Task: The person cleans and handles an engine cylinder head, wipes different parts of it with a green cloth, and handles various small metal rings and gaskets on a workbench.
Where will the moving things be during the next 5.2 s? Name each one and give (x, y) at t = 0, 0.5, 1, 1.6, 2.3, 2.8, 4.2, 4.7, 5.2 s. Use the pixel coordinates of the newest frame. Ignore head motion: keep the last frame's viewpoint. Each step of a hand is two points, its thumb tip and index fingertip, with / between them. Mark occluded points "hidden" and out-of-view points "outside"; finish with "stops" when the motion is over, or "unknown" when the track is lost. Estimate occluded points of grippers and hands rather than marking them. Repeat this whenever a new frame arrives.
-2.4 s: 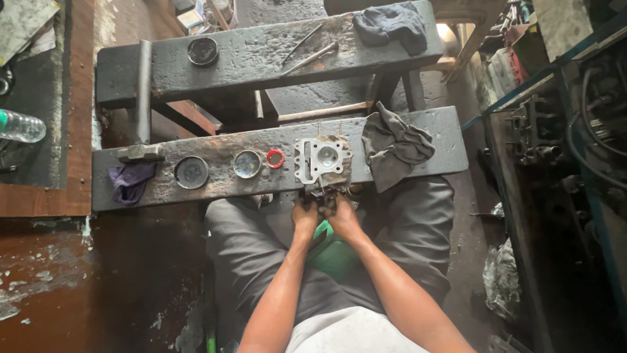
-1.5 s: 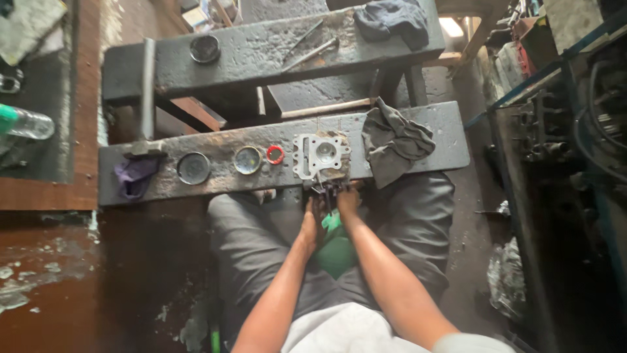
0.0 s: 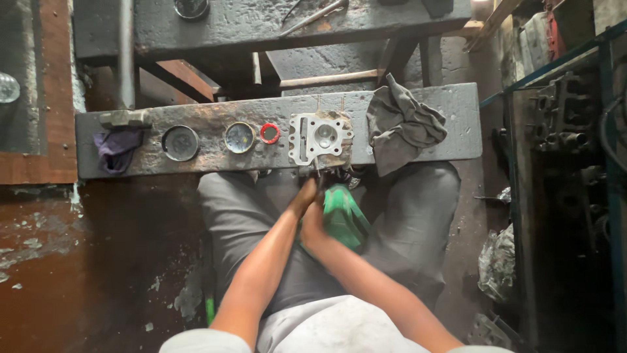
left hand: (319, 182)/(329, 182) (315, 183)/(327, 186) (315, 187)/(323, 186) (322, 197)/(327, 189) (326, 184)/(329, 183) (328, 216)/(324, 208) (257, 158)/(239, 140) stops
right hand: (341, 174)/(329, 173) (332, 184)/(318, 186) (331, 183)/(319, 184) (355, 161)/(346, 160) (339, 180)/(326, 177) (352, 162)/(360, 159) (320, 194)/(324, 184) stops

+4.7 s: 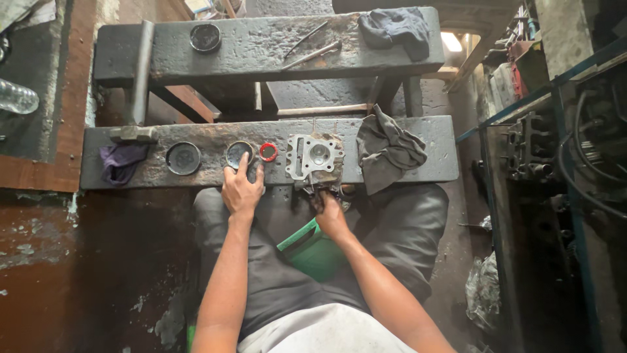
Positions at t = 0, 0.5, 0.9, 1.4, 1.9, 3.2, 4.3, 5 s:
left hand: (261, 167)/(246, 151) (260, 167)/(246, 151) (260, 166)/(245, 150) (261, 165)/(245, 149) (266, 170)/(245, 150) (324, 182)/(313, 153) (386, 179)/(369, 143) (405, 175)/(393, 155)

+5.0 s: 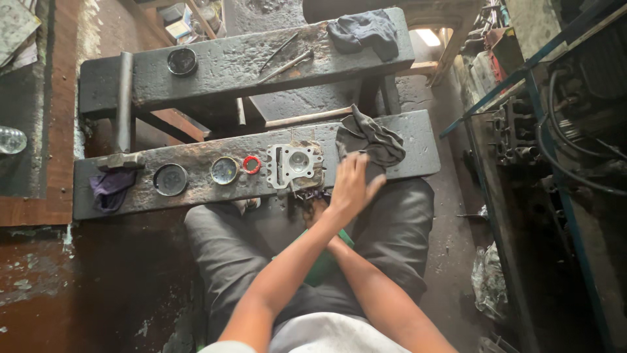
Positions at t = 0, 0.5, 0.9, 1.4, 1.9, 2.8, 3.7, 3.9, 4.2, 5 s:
left hand: (382, 178)/(367, 160) (299, 212)/(294, 206) (309, 208)/(304, 207) (311, 209)/(305, 207) (313, 211)/(306, 209) (300, 207)/(310, 210) (301, 219)/(307, 216) (311, 229)/(311, 219) (307, 223)/(309, 217) (307, 213)/(309, 215)
right hand: (309, 212)/(311, 201) (304, 213)/(309, 204) (320, 230)/(319, 214) (321, 218)/(321, 213) (320, 215)/(323, 212) (310, 209)/(301, 208) (315, 207)/(307, 207) (343, 186)/(339, 186) (329, 200)/(320, 202) (315, 211)/(314, 213)

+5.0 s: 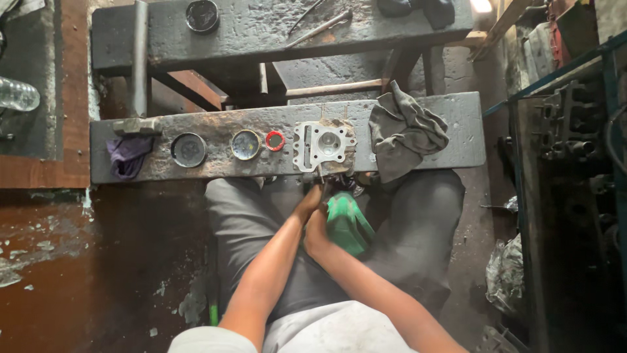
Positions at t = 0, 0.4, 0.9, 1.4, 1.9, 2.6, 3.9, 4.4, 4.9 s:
thin dark valve lapping rod: (324, 190) (327, 187) (329, 187) (326, 186) (327, 186) (339, 189) (325, 184) (317, 189) (319, 189)
left hand: (325, 188)/(327, 190) (331, 191)/(331, 189) (330, 191)/(331, 188) (328, 188)/(328, 186) (331, 183)/(334, 188) (331, 197)/(338, 192) (316, 201)/(309, 195) (255, 162)/(228, 139) (258, 162)/(234, 140)
right hand: (335, 188)/(332, 188) (353, 176)/(355, 172) (341, 188)/(335, 186) (335, 189)/(326, 187) (336, 187)/(325, 186) (368, 165)/(358, 163) (352, 165)/(358, 158) (352, 200)/(347, 197) (318, 201)/(322, 185)

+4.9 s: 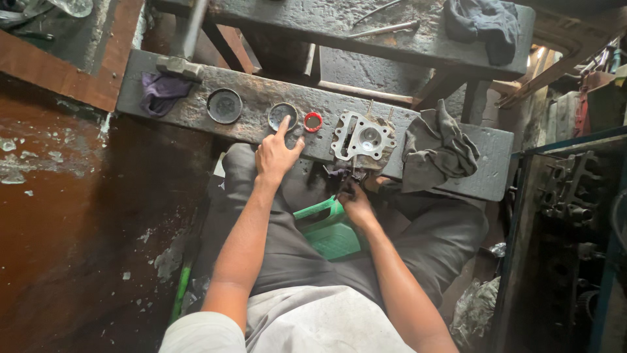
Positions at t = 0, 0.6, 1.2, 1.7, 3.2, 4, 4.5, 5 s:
thin dark valve lapping rod: (344, 185) (350, 187) (355, 191) (357, 193) hidden hidden (358, 189) (360, 190)
left hand: (303, 142)/(287, 114) (304, 141)/(290, 115) (355, 180)/(364, 146) (361, 181)/(367, 146) (392, 170)/(368, 125) (451, 165)/(445, 146) (354, 191)/(346, 182) (363, 182)/(358, 180)
right hand: (340, 197)/(346, 183) (345, 196)/(346, 187) (352, 199)/(352, 186) (347, 196)/(354, 186) (346, 192)/(351, 188) (348, 194)/(352, 185) (352, 193)/(359, 187) (350, 201)/(356, 189)

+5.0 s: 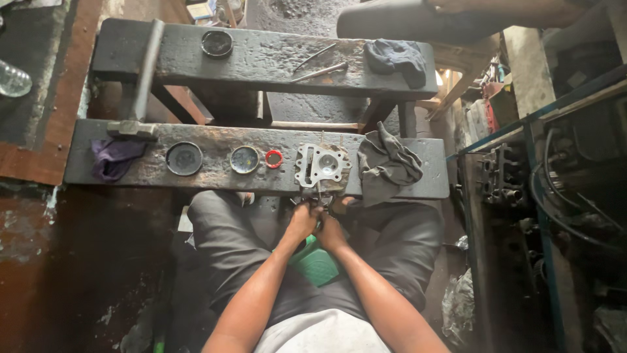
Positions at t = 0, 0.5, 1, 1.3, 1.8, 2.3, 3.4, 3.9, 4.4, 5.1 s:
left hand: (321, 207)/(316, 206) (318, 208)/(316, 204) (318, 209)/(316, 206) (319, 210)/(318, 206) (317, 209)/(316, 205) (318, 210)/(309, 207) (317, 209)/(308, 205) (315, 209)/(311, 203) (315, 209)/(311, 205) (307, 201)/(302, 199)

